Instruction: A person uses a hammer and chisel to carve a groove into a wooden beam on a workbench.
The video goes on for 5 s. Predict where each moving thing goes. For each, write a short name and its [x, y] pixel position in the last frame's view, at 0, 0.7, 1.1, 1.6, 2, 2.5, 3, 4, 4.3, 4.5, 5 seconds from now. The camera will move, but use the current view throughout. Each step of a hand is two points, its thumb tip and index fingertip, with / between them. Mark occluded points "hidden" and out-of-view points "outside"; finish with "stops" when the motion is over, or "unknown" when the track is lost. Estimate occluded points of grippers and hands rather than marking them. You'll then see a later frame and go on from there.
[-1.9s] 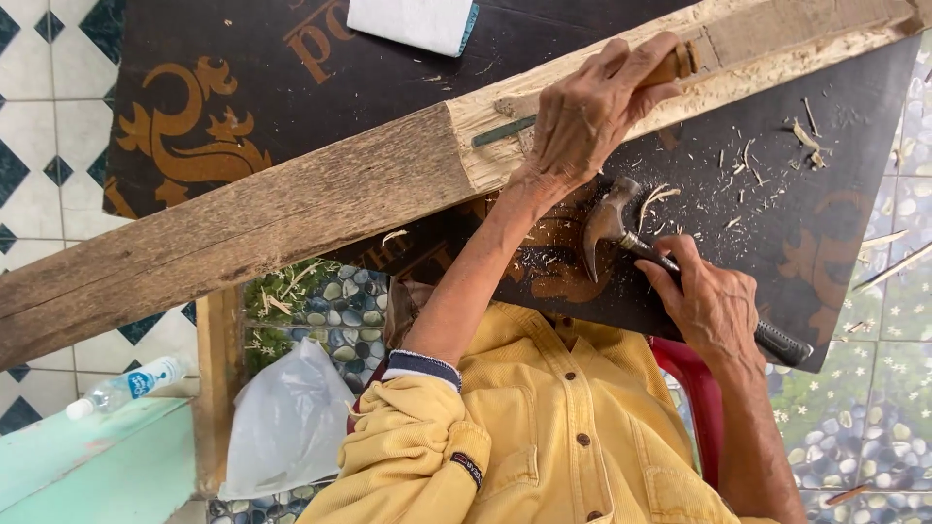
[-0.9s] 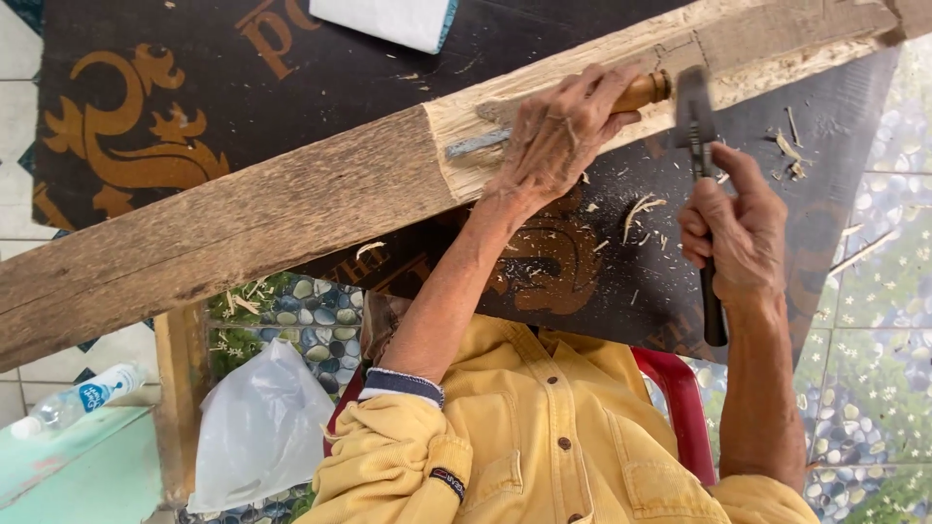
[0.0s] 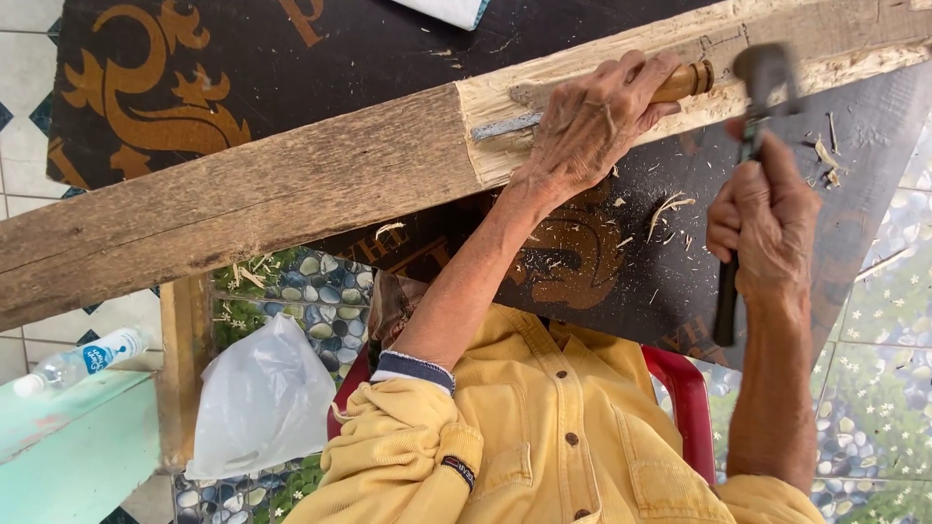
claw hammer with black grip: [746, 182] [753, 179] [737, 225] [737, 269] [734, 269] [726, 268] [728, 268] [724, 263] stops
wooden-handled chisel: [597, 103] [597, 103] [606, 101] [421, 64] [610, 120] [457, 41] [460, 51] [459, 90] [460, 84] [478, 77] [612, 117]
left hand: [666, 103]/[671, 53] [664, 100]/[669, 51] [674, 113]/[680, 52] [406, 44]/outside [681, 139]/[691, 80] outside [479, 13]/outside [433, 69]/[440, 37] [448, 60]/[448, 27] [513, 70]/[481, 30] [678, 130]/[681, 71]
right hand: [745, 165]/[732, 129] [755, 160]/[735, 134] [737, 207]/[716, 173] [732, 253]/[716, 217] [732, 253]/[714, 220] [724, 255]/[713, 225] [725, 252]/[713, 217] [720, 250]/[706, 225] stops

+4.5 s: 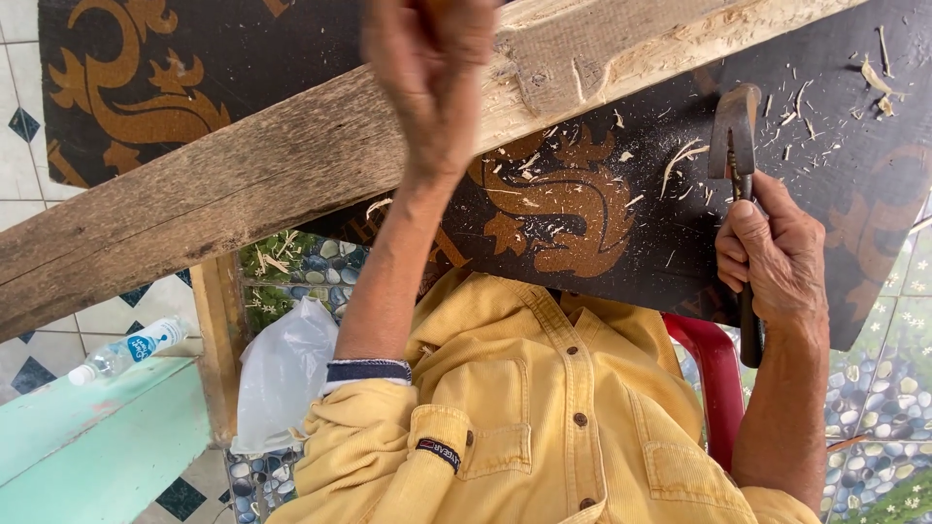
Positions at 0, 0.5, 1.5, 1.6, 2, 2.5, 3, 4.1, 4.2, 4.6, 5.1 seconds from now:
claw hammer with black grip: [743, 214] [743, 214] [890, 161] [834, 144] [783, 136] [756, 194] [723, 218] [880, 27] [729, 25] [741, 55] [734, 210]
wooden-handled chisel: [437, 22] [600, 54] [594, 54] [592, 53] [590, 60] [586, 42] [424, 27] [509, 28] [518, 30] [510, 34] [310, 75]
left hand: [477, 9]/outside [680, 61]/outside [678, 46]/outside [676, 46]/outside [681, 57]/outside [666, 45]/outside outside [562, 26]/outside [560, 32]/outside [552, 40]/outside [284, 77]/[311, 47]
right hand: [739, 200]/[726, 168] [737, 202]/[724, 168] [902, 163]/[895, 97] [817, 149]/[816, 92] [775, 131]/[750, 112] [753, 182]/[734, 184] [714, 229]/[716, 184] outside/[827, 44] [716, 58]/outside [726, 71]/[714, 21] [723, 220]/[725, 182]

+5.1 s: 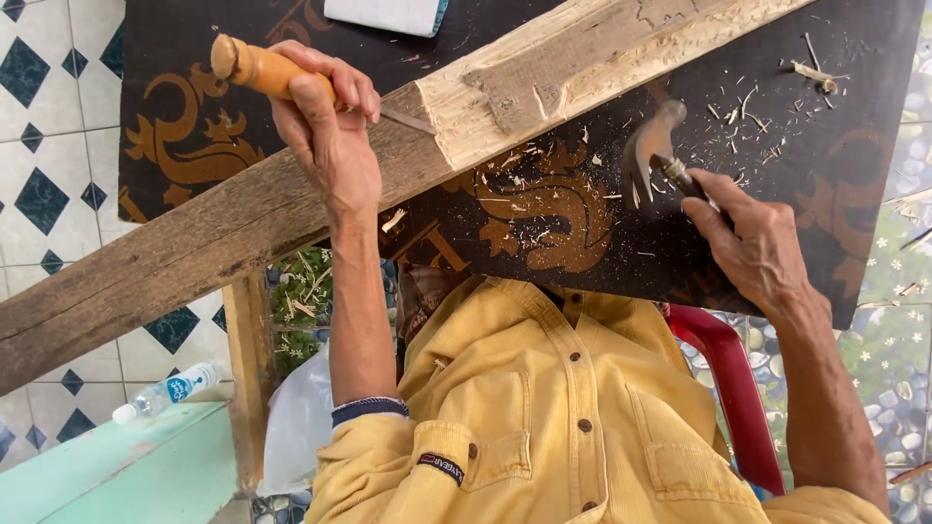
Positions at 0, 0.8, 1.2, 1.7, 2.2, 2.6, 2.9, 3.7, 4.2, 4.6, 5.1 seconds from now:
claw hammer with black grip: [702, 196] [692, 190] [716, 54] [651, 81] [697, 207] [690, 211] [688, 210] [716, 48] [668, 102] [699, 219] [697, 220]
wooden-handled chisel: [323, 92] [440, 64] [477, 57] [444, 72] [323, 112] [349, 78] [375, 74] [477, 58] [452, 71] [380, 114] [380, 104]
left hand: [305, 92]/[325, 74] [471, 51]/[441, 5] [512, 58]/[490, 31] [479, 68]/[463, 42] [288, 110]/[305, 94] [339, 70]/[352, 59] [379, 60]/[385, 52] [516, 61]/[494, 33] [488, 72]/[472, 36] [380, 120]/[390, 92] [391, 110]/[385, 82]
right hand: [693, 205]/[690, 174] [689, 194]/[685, 167] [703, 40]/[685, 86] [645, 88]/[632, 53] [676, 207]/[672, 180] [669, 210]/[666, 179] [667, 210]/[666, 177] [708, 56]/[678, 43] [650, 105]/[640, 62] [669, 216]/[664, 187] [658, 213]/[664, 187]

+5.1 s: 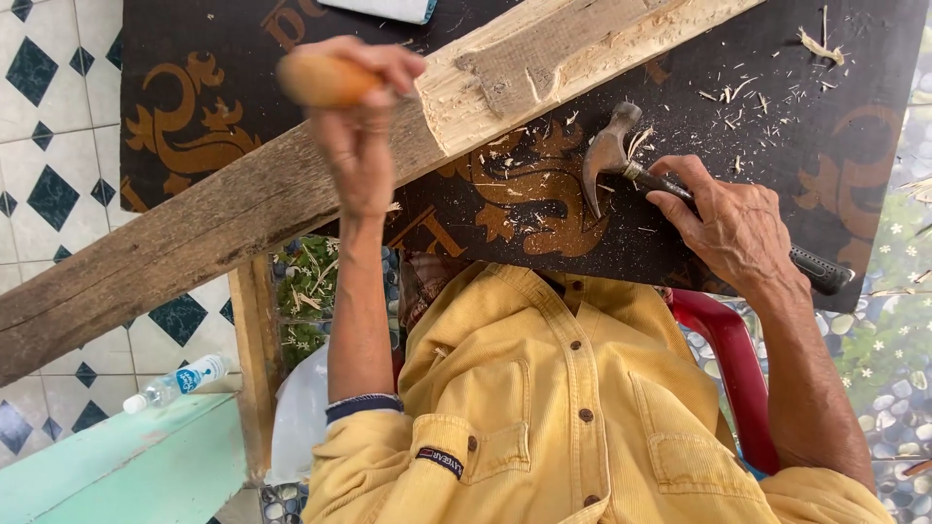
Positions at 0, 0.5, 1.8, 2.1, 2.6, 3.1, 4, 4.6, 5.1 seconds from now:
claw hammer with black grip: [695, 204] [704, 186] [706, 197] [706, 197] [706, 197] [706, 197] [706, 197] [712, 183] [713, 180]
wooden-handled chisel: [367, 87] [530, 236] [523, 168] [527, 162] [528, 156] [521, 160] [456, 112] [394, 62] [411, 61]
left hand: [377, 93]/[371, 66] [572, 246]/[581, 251] [363, 121]/[338, 99] [358, 116]/[339, 101] [348, 117]/[336, 106] [346, 116]/[335, 102] [502, 111]/[448, 70] [410, 41]/[377, 7] [444, 48]/outside
right hand: [655, 197]/[661, 171] [668, 183]/[676, 161] [536, 190]/[529, 154] [546, 184]/[537, 149] [548, 176]/[541, 143] [544, 180]/[532, 142] [595, 186]/[593, 156] [693, 169]/[702, 149] [696, 164]/[703, 148]

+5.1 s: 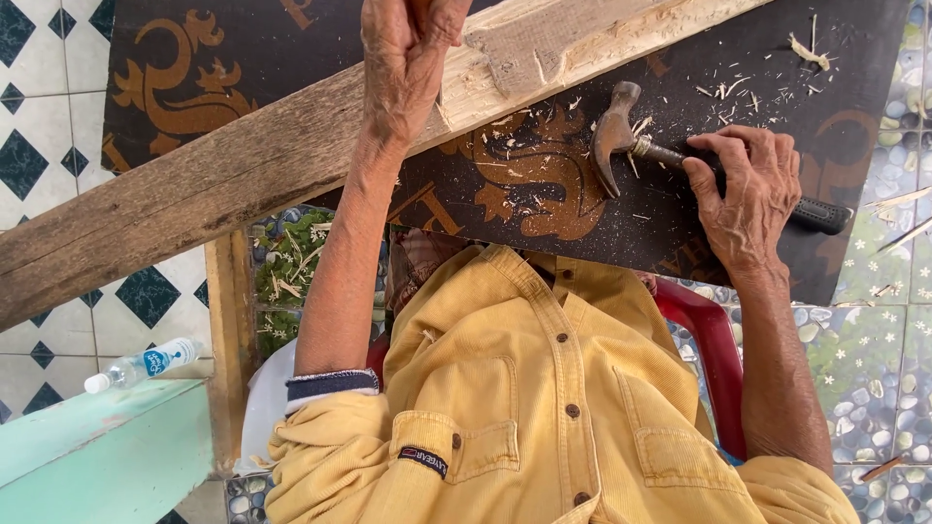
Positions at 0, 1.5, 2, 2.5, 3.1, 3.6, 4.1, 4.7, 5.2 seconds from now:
claw hammer with black grip: [706, 170] [752, 5] [658, 55] [708, 207] stops
wooden-handled chisel: [422, 32] [487, 27] [491, 30] [349, 77] [374, 64] [427, 55] [421, 64] [352, 91] [400, 55]
left hand: [456, 23]/outside [544, 12]/outside [535, 25]/[521, 9] [366, 46]/[358, 69] [391, 29]/[388, 43] [459, 28]/[457, 35] [455, 35]/[445, 48] [382, 64]/[378, 68] [425, 26]/[417, 54]
right hand: [689, 156]/[696, 142] [734, 36]/outside [648, 68]/[645, 24] [675, 202]/[675, 177] [703, 215]/[697, 183] unknown

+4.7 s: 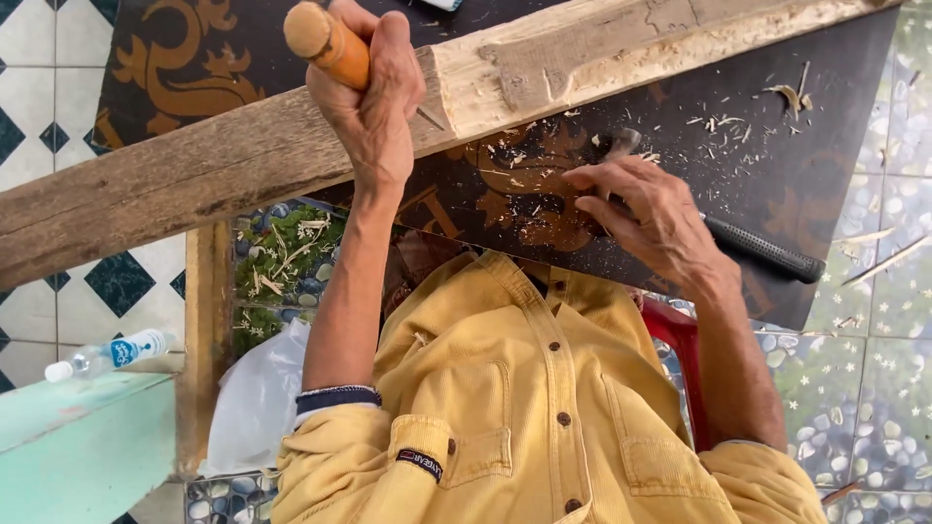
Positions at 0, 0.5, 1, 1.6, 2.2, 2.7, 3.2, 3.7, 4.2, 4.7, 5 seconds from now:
claw hammer with black grip: [702, 223] [702, 223] [696, 217] [814, 58] [686, 110] [695, 227] [697, 227] [696, 229] [700, 228] [697, 224] [697, 220]
wooden-handled chisel: [371, 76] [417, 49] [481, 43] [509, 52] [491, 67] [395, 95] [473, 40] [389, 104] [400, 57] [443, 45] [463, 37]
left hand: [405, 51]/[398, 57] [444, 23]/[434, 49] [520, 31]/[492, 48] [565, 40]/[547, 28] [526, 54]/[523, 35] [421, 62]/[404, 82] [522, 19]/[497, 43] [408, 78]/[389, 89] [420, 22]/[418, 37] [480, 17]/[462, 43] [509, 20]/[477, 45]
right hand: [583, 204]/[570, 176] [638, 220]/[626, 193] [664, 221]/[672, 183] [773, 72]/[778, 34] [673, 115]/[670, 72] [672, 222]/[673, 195] [668, 218]/[671, 196] stops

